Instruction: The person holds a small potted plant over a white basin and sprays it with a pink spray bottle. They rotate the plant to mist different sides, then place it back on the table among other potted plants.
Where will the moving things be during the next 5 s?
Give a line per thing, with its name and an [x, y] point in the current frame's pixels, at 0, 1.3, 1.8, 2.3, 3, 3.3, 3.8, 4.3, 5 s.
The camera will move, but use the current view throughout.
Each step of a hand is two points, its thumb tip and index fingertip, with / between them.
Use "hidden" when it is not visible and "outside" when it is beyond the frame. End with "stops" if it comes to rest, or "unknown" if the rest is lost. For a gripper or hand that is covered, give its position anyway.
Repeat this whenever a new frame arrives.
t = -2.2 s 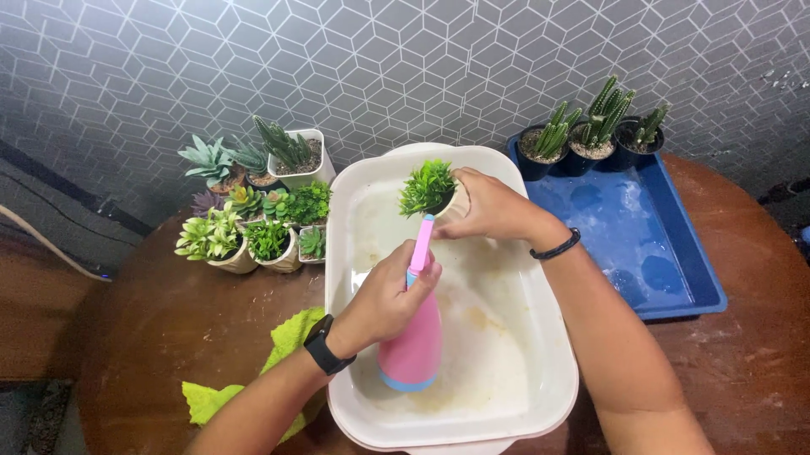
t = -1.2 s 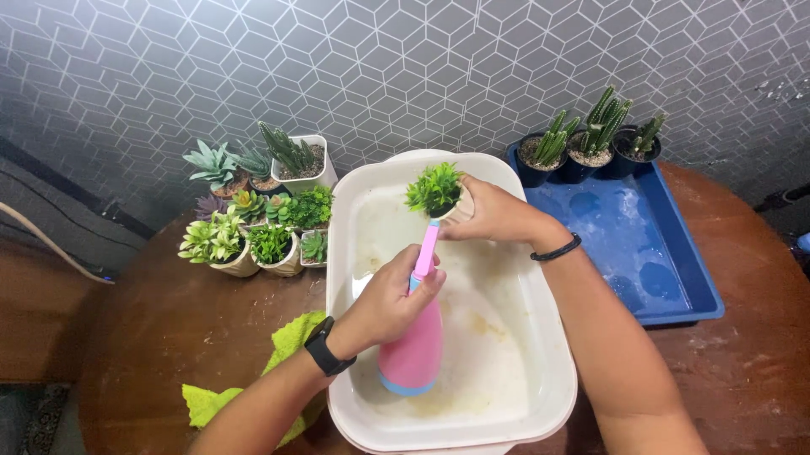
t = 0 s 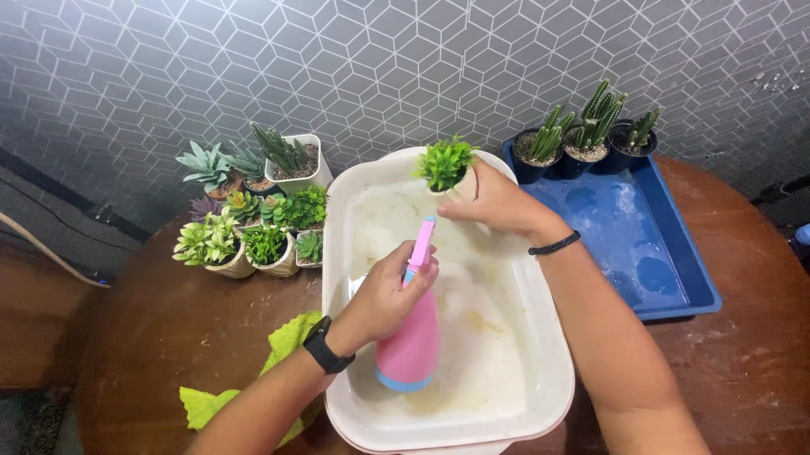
small green plant in cream pot: [449, 171] [430, 192] [465, 162] [429, 197] [437, 182] [428, 200] [446, 171] [457, 170] [458, 173]
pink spray bottle: [409, 322] [407, 325] [408, 321] [408, 325] [408, 325] [407, 325] [408, 324] [411, 257] [406, 217]
left hand: [433, 264]/[432, 254] [431, 267]/[431, 262] [431, 262]/[431, 256] [436, 270]/[434, 261] [434, 271]/[433, 256] [432, 268]/[432, 261] [430, 266]/[430, 255] [420, 216]/[413, 195] [422, 214]/[386, 142]
right hand: [428, 209]/[442, 164] [430, 231]/[442, 194] [439, 186]/[444, 159] [417, 239]/[429, 198] [430, 217]/[442, 190] [429, 237]/[427, 178] [431, 208]/[442, 160] [427, 194]/[455, 186] [433, 203]/[452, 173]

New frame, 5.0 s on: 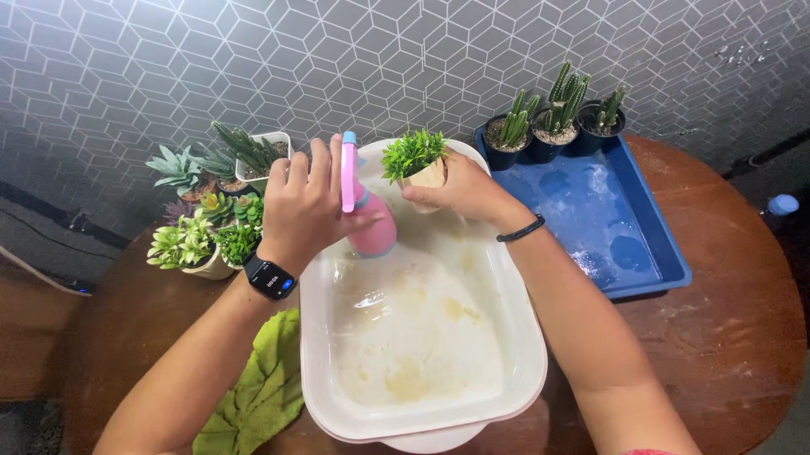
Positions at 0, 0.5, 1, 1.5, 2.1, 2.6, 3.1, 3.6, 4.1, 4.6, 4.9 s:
small green plant in cream pot: [416, 164] [414, 167] [425, 174] [418, 178] [410, 185] [413, 153] [417, 170] [416, 205] [418, 216] stops
lime green cloth: [259, 385] [259, 385] [259, 385] [217, 381] [337, 271] [341, 245] [207, 287] [267, 355] [229, 330] stops
left hand: [381, 208]/[336, 138] [370, 212]/[332, 174] [266, 361]/[250, 332] [200, 361]/[198, 340] [318, 252]/[298, 227] [378, 259]/[335, 231] [222, 259]/[168, 234] [287, 316]/[263, 302] [382, 250]/[351, 181] [376, 236]/[336, 180] [373, 233]/[336, 187]
right hand: [391, 196]/[413, 165] [389, 197]/[412, 167] [417, 216]/[418, 165] [408, 223]/[406, 182] [424, 237]/[381, 184] [418, 196]/[399, 180] [405, 211]/[408, 160] [413, 242]/[418, 192] [420, 256]/[418, 200] [435, 164]/[430, 146] [430, 166]/[424, 151]

